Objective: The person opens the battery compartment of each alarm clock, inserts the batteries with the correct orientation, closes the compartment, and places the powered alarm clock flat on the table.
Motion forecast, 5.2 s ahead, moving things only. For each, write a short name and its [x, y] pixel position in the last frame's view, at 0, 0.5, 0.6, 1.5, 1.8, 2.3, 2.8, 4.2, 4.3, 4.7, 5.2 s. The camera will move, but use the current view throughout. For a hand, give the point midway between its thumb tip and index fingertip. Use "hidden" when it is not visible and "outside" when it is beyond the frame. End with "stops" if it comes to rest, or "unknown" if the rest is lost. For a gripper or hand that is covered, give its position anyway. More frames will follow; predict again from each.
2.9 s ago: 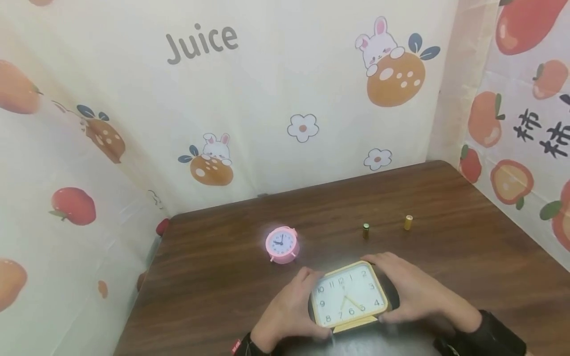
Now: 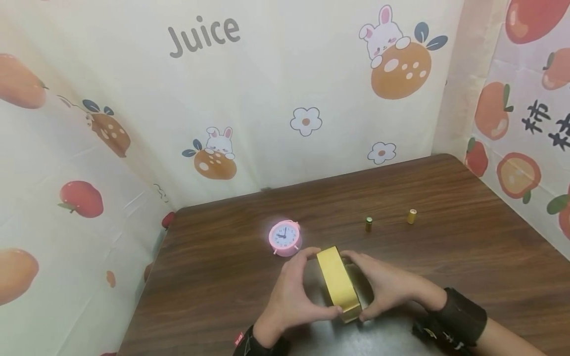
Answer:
left hand: [333, 282] [327, 281] [326, 283] [319, 293] [321, 296] [320, 296] [321, 297] [321, 295] stops
right hand: [349, 288] [352, 283] [351, 283] [349, 289] [352, 292] [351, 292] [350, 291] [348, 302] stops

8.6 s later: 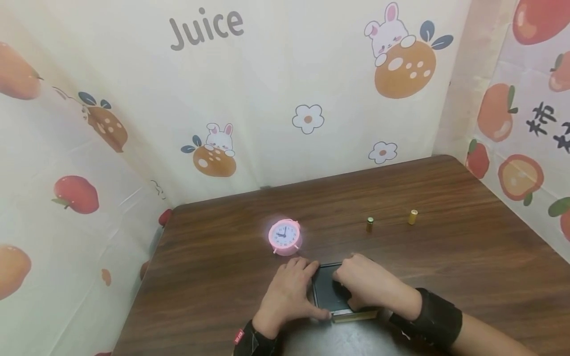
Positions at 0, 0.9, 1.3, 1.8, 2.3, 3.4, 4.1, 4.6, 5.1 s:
black battery compartment cover: hidden hidden hidden hidden hidden hidden hidden [360, 272] [364, 254]
right hand: [347, 297] [346, 296] [345, 295] [345, 295] [347, 296] [351, 294] [358, 281] [364, 270] [376, 258]

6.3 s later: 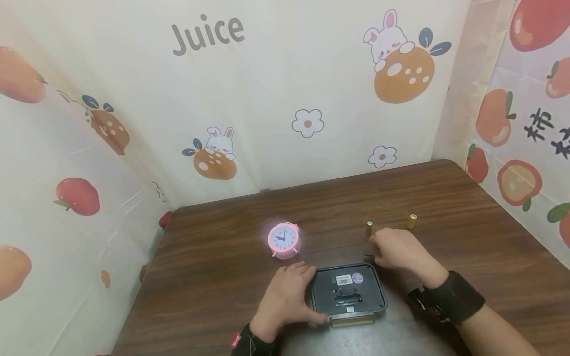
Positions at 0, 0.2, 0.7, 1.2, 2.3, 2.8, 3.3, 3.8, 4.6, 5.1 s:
right hand: [381, 259] [382, 259] [380, 264] [380, 265] [379, 244] [390, 221] [405, 213] [412, 216] [411, 221] [412, 223]

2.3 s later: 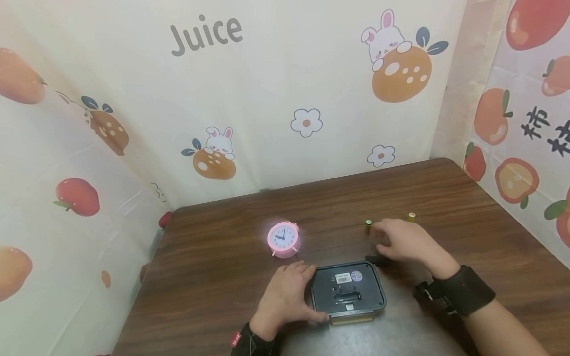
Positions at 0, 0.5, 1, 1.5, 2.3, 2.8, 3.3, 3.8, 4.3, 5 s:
yellow battery: [411, 218] [411, 218] [411, 218] [411, 218] [410, 219] [410, 219] [409, 220] [411, 215] [406, 211] [399, 210]
right hand: [378, 243] [389, 220] [403, 212] [410, 214] [410, 219] [410, 221] [411, 220] [413, 213] [412, 209] [404, 209]

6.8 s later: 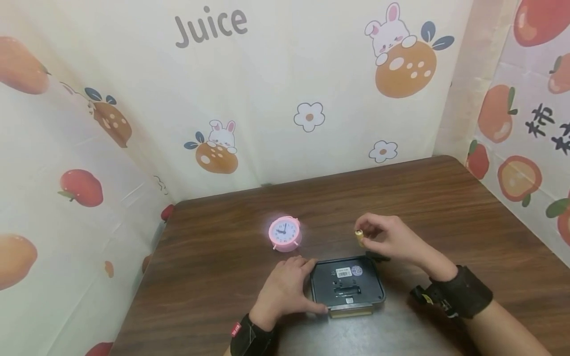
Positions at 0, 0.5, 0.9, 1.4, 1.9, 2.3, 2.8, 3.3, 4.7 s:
yellow battery: [360, 238] [356, 245] [351, 251] [348, 272] [346, 281] [345, 285] [345, 288] stops
right hand: [361, 238] [356, 245] [351, 252] [348, 275] [346, 285] [344, 288] [342, 291] [341, 292] [344, 303]

